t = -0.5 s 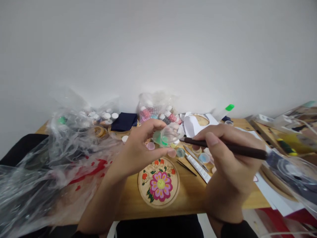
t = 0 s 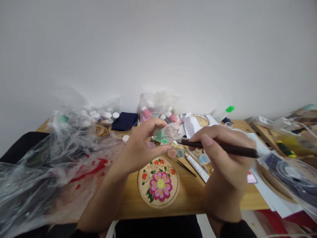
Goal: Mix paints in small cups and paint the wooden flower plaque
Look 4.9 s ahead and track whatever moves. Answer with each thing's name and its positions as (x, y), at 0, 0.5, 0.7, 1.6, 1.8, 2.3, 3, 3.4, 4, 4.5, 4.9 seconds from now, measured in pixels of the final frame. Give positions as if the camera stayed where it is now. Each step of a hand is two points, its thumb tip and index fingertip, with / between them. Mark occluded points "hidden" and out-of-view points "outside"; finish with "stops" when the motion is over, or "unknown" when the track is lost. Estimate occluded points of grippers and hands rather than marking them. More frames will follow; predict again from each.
palette knife with dark brown handle: (213, 147) (215, 146) (219, 146) (216, 151) (216, 153) (219, 154) (220, 152) (215, 151) stops
right hand: (199, 136)/(193, 145) (201, 136)/(194, 143) (201, 136)/(195, 145) (201, 139)/(196, 148) (202, 140)/(195, 149) (201, 143)/(194, 151) (206, 144)/(197, 144) (202, 145)/(193, 143) (201, 144)/(195, 145) (203, 146)/(194, 147) (204, 146)/(195, 147)

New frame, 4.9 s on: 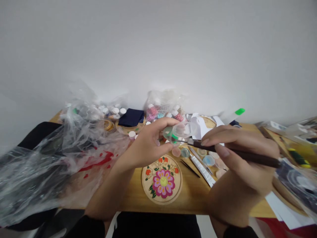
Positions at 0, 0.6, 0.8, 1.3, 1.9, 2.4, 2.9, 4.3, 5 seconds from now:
palette knife with dark brown handle: (227, 151) (232, 151) (230, 150) (229, 151) (232, 149) (232, 149) (233, 148) (232, 150) (230, 152)
right hand: (215, 146)/(207, 146) (219, 143)/(213, 146) (218, 143)/(213, 145) (215, 143)/(208, 146) (219, 138)/(213, 142) (216, 139)/(211, 145) (219, 139)/(212, 143) (221, 145)/(214, 147) (218, 148)/(209, 150)

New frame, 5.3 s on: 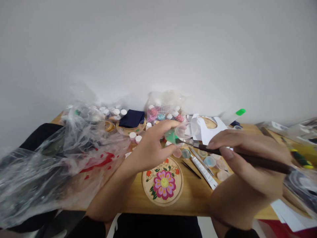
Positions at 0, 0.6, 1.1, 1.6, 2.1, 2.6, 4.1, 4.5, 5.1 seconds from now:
small clear lidded cup of green paint: (175, 135) (177, 136) (167, 154) (144, 203) (149, 209) (153, 218) (160, 148) (157, 150) (159, 150)
palette knife with dark brown handle: (233, 155) (236, 155) (224, 189) (179, 235) (185, 232) outside (189, 150) (184, 150) (183, 149)
left hand: (178, 143)/(184, 127) (177, 145)/(187, 129) (173, 166)/(176, 149) (155, 218)/(149, 196) (157, 224)/(155, 204) (161, 232)/(159, 213) (164, 157)/(166, 146) (160, 157)/(164, 149) (160, 158)/(161, 144)
right hand: (220, 146)/(212, 149) (222, 145)/(215, 150) (203, 179)/(199, 193) (167, 235)/(164, 228) (175, 228)/(175, 229) outside (183, 147)/(185, 150) (182, 147)/(183, 149) (180, 146)/(182, 147)

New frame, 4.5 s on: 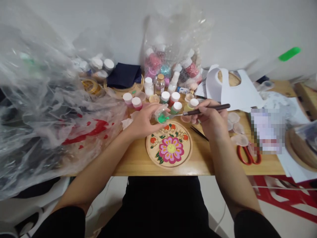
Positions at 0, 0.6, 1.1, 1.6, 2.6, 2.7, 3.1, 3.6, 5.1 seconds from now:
small clear lidded cup of green paint: (161, 115) (164, 115) (163, 116) (163, 115) (164, 117) (165, 118) stops
left hand: (166, 123)/(170, 112) (166, 124)/(167, 106) (166, 124)/(167, 111) (166, 124)/(167, 110) (168, 127)/(167, 112) (169, 128)/(168, 112) (168, 127)/(166, 112) (169, 128)/(167, 114) (169, 127)/(170, 115)
right hand: (197, 107)/(199, 110) (197, 106)/(198, 108) (203, 102)/(197, 109) (203, 102)/(197, 109) (201, 102)/(196, 108) (201, 103)/(196, 108) (201, 104)/(197, 108) (202, 107)/(197, 109) (189, 121)/(190, 117)

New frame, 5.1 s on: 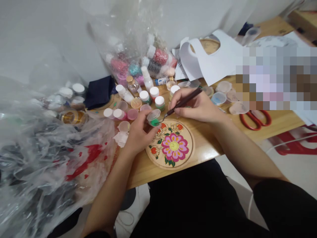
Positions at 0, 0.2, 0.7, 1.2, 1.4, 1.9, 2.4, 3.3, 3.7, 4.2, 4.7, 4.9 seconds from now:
palette knife with dark brown handle: (180, 104) (180, 104) (179, 101) (178, 100) (179, 101) (179, 110) (178, 103) (178, 103) (180, 102) stops
right hand: (173, 113)/(173, 110) (173, 114)/(171, 110) (171, 109)/(172, 105) (170, 106)/(170, 104) (171, 110)/(170, 106) (174, 117)/(172, 118) (171, 105)/(172, 106) (170, 104)/(172, 106) (170, 103)/(171, 107) (172, 102)/(172, 107) (170, 104)/(172, 108) (172, 102)/(173, 106)

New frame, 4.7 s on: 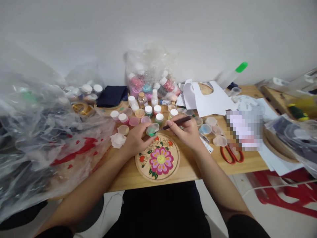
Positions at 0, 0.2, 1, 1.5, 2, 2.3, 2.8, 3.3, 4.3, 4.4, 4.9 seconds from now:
small clear lidded cup of green paint: (152, 130) (151, 130) (151, 129) (152, 129) (151, 129) (151, 129) (152, 130) (151, 128) (148, 126) (144, 124) (139, 117)
palette knife with dark brown handle: (174, 124) (176, 122) (175, 123) (176, 123) (177, 122) (177, 122) (176, 121) (176, 122) (181, 119) (182, 117) (192, 113)
left hand: (153, 135)/(154, 125) (153, 134)/(152, 125) (154, 135)/(153, 125) (154, 134)/(152, 126) (154, 134)/(153, 126) (155, 134)/(153, 125) (154, 134)/(153, 125) (154, 134)/(152, 124) (150, 131)/(150, 120) (148, 129)/(146, 119) (145, 120)/(140, 112)
right hand: (167, 121)/(168, 125) (169, 120)/(169, 124) (169, 121)/(169, 124) (169, 120)/(169, 123) (170, 120)/(169, 122) (174, 118)/(173, 121) (175, 117)/(173, 122) (174, 117)/(173, 121) (179, 114)/(178, 118) (182, 111)/(180, 117) (196, 105)/(189, 111)

